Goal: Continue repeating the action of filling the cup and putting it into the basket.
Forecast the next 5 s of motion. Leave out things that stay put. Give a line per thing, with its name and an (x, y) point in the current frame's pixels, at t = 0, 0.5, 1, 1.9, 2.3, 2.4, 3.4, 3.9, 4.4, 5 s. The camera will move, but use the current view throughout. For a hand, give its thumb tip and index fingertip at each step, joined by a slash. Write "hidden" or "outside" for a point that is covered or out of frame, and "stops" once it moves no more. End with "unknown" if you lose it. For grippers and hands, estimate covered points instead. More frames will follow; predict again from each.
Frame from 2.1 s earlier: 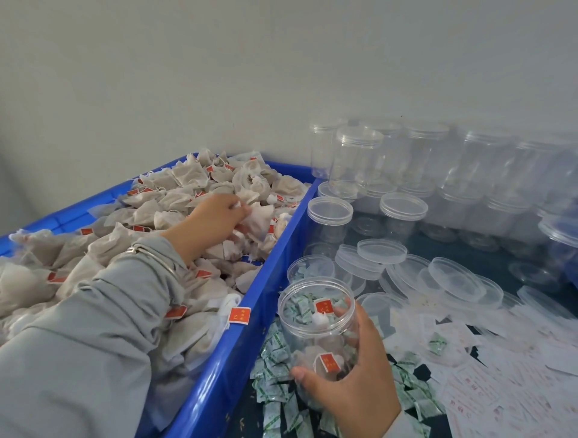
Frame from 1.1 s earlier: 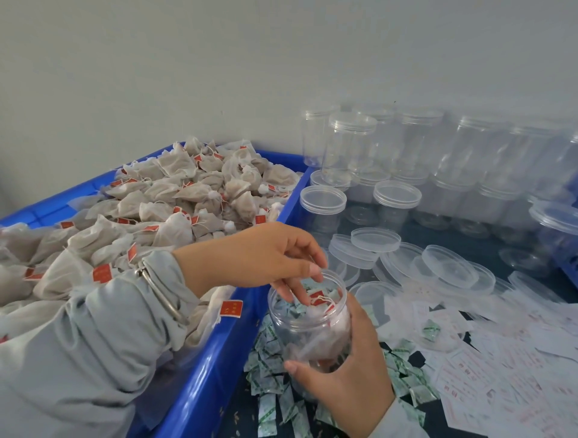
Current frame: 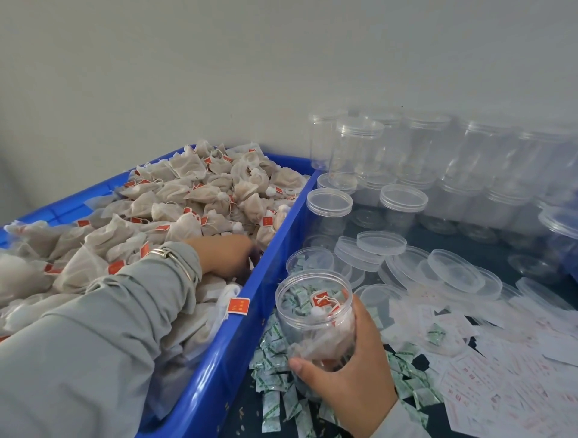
clear plastic jar: (317, 327) (318, 327) (318, 328) (318, 327) (319, 328) (318, 328) (316, 329) (321, 331) (346, 313) (318, 252)
tea bag with red tag: hidden (260, 222) (310, 278) (320, 330) (321, 330) (321, 330) hidden hidden hidden hidden
tea bag with red tag: hidden hidden hidden hidden hidden hidden (313, 292) (327, 341) (355, 315) (325, 251)
left hand: (250, 274)/(259, 270) (254, 204)/(256, 217) (311, 254)/(318, 263) (202, 204)/(218, 204) (187, 219)/(170, 213) (187, 218)/(175, 219) (326, 265)/(325, 260) (340, 303)/(309, 317) (352, 347)/(358, 241) (341, 268)/(320, 213)
right hand: (282, 375)/(331, 283) (282, 372)/(330, 281) (285, 365)/(333, 282) (284, 373)/(329, 285) (285, 375)/(331, 285) (284, 375)/(330, 285) (283, 368)/(327, 283) (285, 375)/(329, 285) (309, 348)/(359, 284) (306, 350)/(314, 303)

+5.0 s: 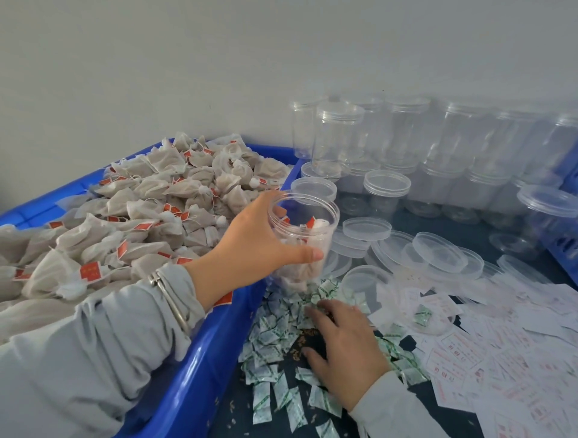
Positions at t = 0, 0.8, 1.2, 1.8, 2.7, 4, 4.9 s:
clear plastic jar: (301, 240) (313, 251) (321, 264) (337, 265) (406, 291) (417, 302) outside
tea bag with red tag: (307, 238) (319, 252) (325, 269) hidden hidden hidden hidden
small green and white sachet: hidden (368, 283) (354, 234) (336, 259) (407, 273) hidden hidden
white printed paper slip: hidden hidden hidden hidden (464, 354) (421, 286) outside
left hand: (324, 255)/(301, 201) (334, 286)/(318, 207) (330, 302)/(332, 225) (358, 309)/(340, 215) (437, 314)/(401, 239) (442, 354)/(426, 261) outside
right hand: (295, 339)/(301, 292) (358, 281)/(353, 283) (357, 237)/(353, 231) (456, 311)/(446, 303) (441, 345)/(438, 335) (424, 260)/(411, 267) outside

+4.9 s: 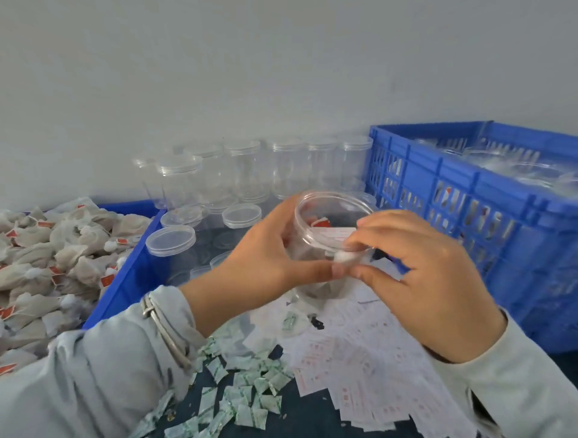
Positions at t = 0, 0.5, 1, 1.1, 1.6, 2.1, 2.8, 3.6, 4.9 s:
clear plastic jar: (329, 242) (551, 56) (483, 103) (473, 117) (454, 152) hidden hidden hidden hidden
clear plastic jar: (244, 232) (244, 232) (244, 232) (244, 232) (244, 232) (244, 232) (244, 232) (221, 225) (291, 273)
clear plastic lid: (242, 215) (242, 215) (242, 215) (242, 215) (242, 215) (242, 215) (242, 215) (208, 218) (195, 278)
left hand: (347, 278)/(333, 201) (548, 91)/(521, 48) (506, 168)/(510, 184) (503, 171)/(510, 184) (506, 171)/(515, 181) (498, 173)/(498, 183) (193, 267)/(208, 248) (207, 266)/(172, 207) (213, 281)/(185, 262)
right hand: (349, 268)/(342, 245) outside/(574, 32) (497, 96)/(487, 98) (487, 106)/(480, 108) (464, 142)/(464, 147) (449, 104)/(429, 108) (248, 238)/(271, 217) (207, 256)/(224, 198) (272, 293)/(313, 248)

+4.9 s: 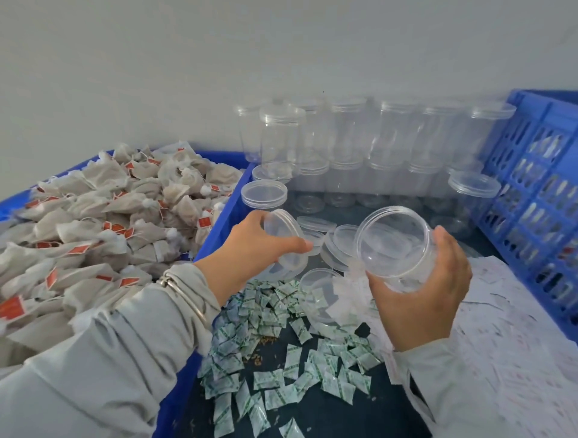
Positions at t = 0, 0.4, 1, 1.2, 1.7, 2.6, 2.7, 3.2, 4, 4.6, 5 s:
clear plastic jar: (399, 251) (374, 258) (340, 275) (288, 290) (244, 317) (266, 294) (266, 295) (259, 297) (253, 299) stops
clear plastic lid: (287, 237) (312, 218) (300, 229) stops
tea bag with red tag: hidden hidden hidden hidden hidden (230, 221) (241, 240) (271, 320) (265, 322) stops
left hand: (312, 243)/(280, 218) (293, 233)/(260, 182) (150, 212)/(160, 197) (142, 237)/(159, 222) (136, 240)/(148, 228) (232, 238)/(241, 218) (241, 257)/(250, 234) (241, 254)/(239, 248) (147, 198)/(160, 188) (165, 257)/(163, 251) (171, 215)/(160, 217)
right hand: (367, 268)/(436, 227) (342, 280)/(403, 233) (303, 312)/(353, 239) (246, 339)/(295, 252) (211, 368)/(253, 271) (228, 343)/(287, 258) (229, 343)/(282, 266) (225, 343)/(275, 265) (222, 352)/(271, 271) stops

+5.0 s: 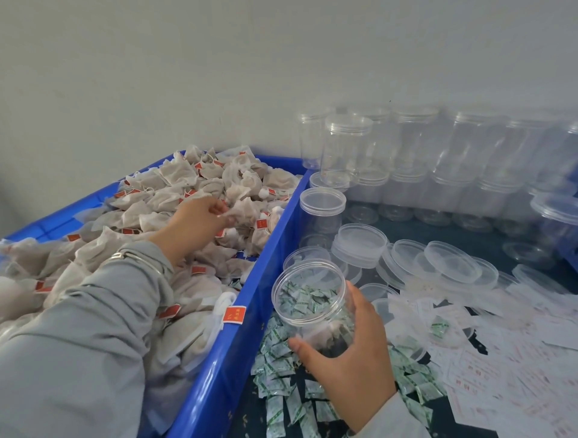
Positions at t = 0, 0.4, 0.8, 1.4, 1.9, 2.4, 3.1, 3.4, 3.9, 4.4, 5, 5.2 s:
tea bag with red tag: (238, 213) (286, 219) (315, 320) (313, 340) (312, 343) (312, 342) (311, 340) hidden hidden hidden hidden hidden
tea bag with red tag: hidden hidden hidden hidden hidden (211, 237) (298, 273) (313, 304) (335, 325) stops
left hand: (235, 215)/(226, 216) (285, 217)/(288, 213) (309, 263)/(323, 251) (257, 203)/(261, 200) (196, 250)/(205, 242) (197, 221)/(205, 222) (307, 258)/(316, 244) (325, 290)/(337, 279) (301, 230)/(313, 227) (217, 248)/(220, 242) (214, 253)/(202, 255) (232, 226)/(223, 230)

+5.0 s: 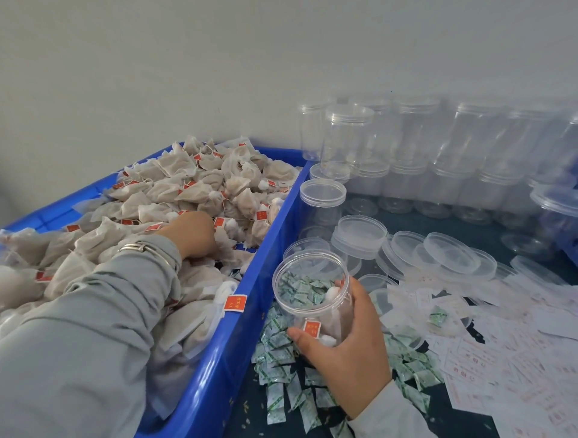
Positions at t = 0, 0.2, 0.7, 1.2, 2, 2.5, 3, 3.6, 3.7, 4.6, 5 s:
clear plastic jar: (315, 300) (314, 299) (314, 300) (316, 300) (315, 300) (314, 300) (315, 300) (314, 300) (314, 300) (316, 299) (339, 297)
tea bag with red tag: hidden (233, 212) (302, 224) (318, 266) (319, 302) (319, 302) (320, 302) (319, 301) (319, 301) hidden hidden
tea bag with red tag: hidden hidden hidden hidden hidden hidden hidden (259, 212) (270, 213) (321, 318) (341, 309)
left hand: (214, 244)/(202, 246) (232, 217)/(223, 221) (292, 225)/(302, 215) (306, 264)/(319, 252) (286, 216)/(290, 212) (219, 245)/(222, 237) (223, 253)/(217, 249) (263, 189)/(271, 202) (276, 193)/(284, 205) (316, 241)/(322, 231) (336, 322)/(357, 219)
right hand: (284, 339)/(330, 272) (283, 338)/(331, 272) (282, 340)/(328, 273) (285, 338)/(330, 271) (283, 341)/(327, 274) (281, 341)/(327, 274) (284, 342)/(328, 274) (282, 342)/(325, 275) (282, 343)/(325, 275) (284, 338)/(326, 274) (312, 316)/(350, 261)

